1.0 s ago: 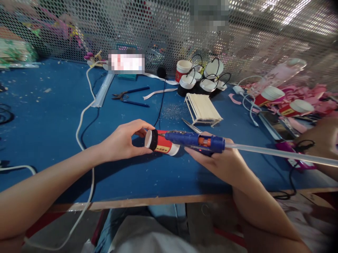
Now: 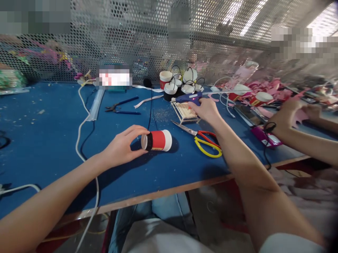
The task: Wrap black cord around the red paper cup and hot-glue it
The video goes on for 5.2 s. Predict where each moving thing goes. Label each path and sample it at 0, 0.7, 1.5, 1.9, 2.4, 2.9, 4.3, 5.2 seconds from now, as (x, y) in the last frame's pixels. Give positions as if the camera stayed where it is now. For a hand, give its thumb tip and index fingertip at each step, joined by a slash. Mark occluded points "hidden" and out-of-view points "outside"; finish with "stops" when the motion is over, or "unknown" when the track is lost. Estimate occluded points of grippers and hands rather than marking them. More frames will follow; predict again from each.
red paper cup: (157, 141) (161, 146) (163, 151) (164, 150) (162, 151) (163, 149) (164, 151) (157, 141)
blue hot glue gun: (185, 118) (192, 108) (192, 108) (192, 108) (192, 108) (192, 108) (192, 108) (193, 95)
black cord: (151, 110) (152, 113) (162, 112) (158, 113) (156, 112) (157, 111) (152, 108) (152, 108)
left hand: (146, 148)/(149, 134) (149, 153)/(154, 140) (151, 161)/(155, 142) (151, 157)/(157, 143) (153, 154)/(152, 141) (152, 158)/(154, 140) (151, 159)/(158, 143) (143, 148)/(150, 135)

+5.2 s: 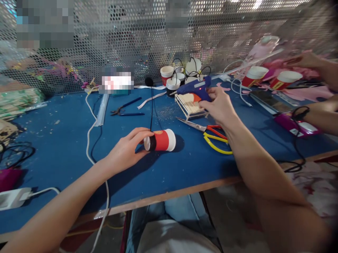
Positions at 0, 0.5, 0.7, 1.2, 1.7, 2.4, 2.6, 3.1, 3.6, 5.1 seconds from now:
blue hot glue gun: (196, 88) (187, 116) (187, 123) (182, 128) (183, 131) (185, 130) (182, 126) (185, 127) (184, 129) (184, 124)
right hand: (199, 103)/(203, 95) (183, 130)/(186, 131) (180, 136)/(184, 135) (179, 136)/(179, 137) (180, 138)/(182, 138) (181, 138)/(181, 137) (181, 135)/(180, 134) (180, 134)/(180, 135) (179, 138)/(178, 138) (179, 134)/(182, 134)

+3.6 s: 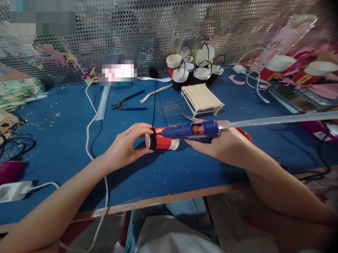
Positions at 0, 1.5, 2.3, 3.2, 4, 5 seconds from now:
red paper cup: (163, 141) (164, 140) (163, 143) (167, 147) (166, 148) (168, 151)
blue hot glue gun: (192, 130) (191, 123) (198, 90) (207, 96) stops
black cord: (155, 103) (155, 103) (155, 103) (161, 108) stops
left hand: (151, 149)/(154, 134) (154, 152)/(154, 137) (154, 155)/(155, 137) (157, 158)/(157, 136) (156, 160)/(157, 133) (158, 160)/(160, 140)
right hand: (185, 140)/(184, 138) (185, 134)/(188, 134) (198, 93)/(204, 96) (161, 123)/(169, 124) (158, 127)/(166, 131) (158, 130)/(166, 134)

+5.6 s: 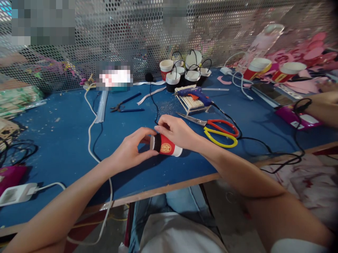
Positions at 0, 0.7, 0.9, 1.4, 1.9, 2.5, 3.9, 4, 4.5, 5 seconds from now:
red paper cup: (166, 145) (168, 145) (168, 145) (163, 138) (161, 134) (156, 132) (155, 128) (155, 129) (157, 134) (159, 135)
blue hot glue gun: (195, 93) (195, 93) (195, 93) (194, 93) (190, 93) (180, 119) (178, 131) (179, 129) (182, 125) (182, 122)
left hand: (157, 152)/(157, 136) (156, 154)/(161, 136) (156, 153)/(160, 135) (151, 147)/(156, 129) (151, 143)/(153, 128) (150, 140)/(150, 123) (150, 138)/(145, 123) (150, 139)/(146, 123) (151, 143)/(151, 124) (151, 142)/(153, 127)
right hand: (156, 127)/(162, 130) (153, 121)/(156, 126) (184, 97)/(175, 99) (198, 100)/(198, 96) (186, 108)/(190, 109) (175, 130)/(180, 131) (176, 137)/(185, 138) (176, 137)/(186, 137) (178, 133)/(187, 135) (179, 131)/(183, 132)

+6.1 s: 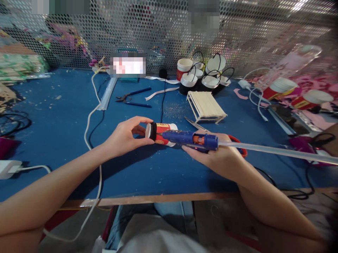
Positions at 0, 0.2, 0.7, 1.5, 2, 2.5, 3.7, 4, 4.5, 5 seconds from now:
blue hot glue gun: (192, 139) (190, 142) (190, 143) (194, 137) (197, 132) (197, 131) (196, 139) (194, 141) (196, 137) (197, 135)
left hand: (154, 143)/(152, 123) (154, 141)/(151, 123) (155, 141)/(152, 124) (152, 144)/(155, 125) (151, 142)/(158, 130) (151, 142)/(159, 131) (154, 146)/(154, 125) (155, 144)/(153, 124) (154, 144)/(153, 124) (153, 146)/(156, 125)
right hand: (186, 145)/(188, 150) (186, 147)/(186, 151) (186, 147)/(185, 150) (189, 141)/(187, 148) (190, 136)/(187, 141) (190, 136)/(188, 138) (191, 143)/(189, 150) (190, 146)/(187, 151) (190, 144)/(190, 151) (190, 141)/(189, 145)

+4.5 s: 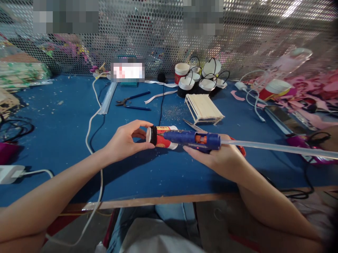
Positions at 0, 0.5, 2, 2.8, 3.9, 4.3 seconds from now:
red paper cup: (162, 138) (163, 140) (163, 137) (161, 134) (170, 144) (173, 154)
blue hot glue gun: (194, 138) (195, 136) (196, 136) (201, 126) (212, 107) (212, 107)
black cord: (162, 105) (162, 105) (162, 105) (162, 105) (162, 105) (165, 112)
left hand: (154, 147)/(153, 127) (153, 149)/(155, 128) (153, 147)/(155, 128) (153, 142)/(149, 125) (155, 153)/(161, 139) (157, 161)/(166, 145)
right hand: (188, 145)/(188, 152) (188, 142)/(187, 147) (187, 142)/(187, 146) (190, 138)/(193, 140) (178, 111)/(173, 125) (166, 128)/(166, 131)

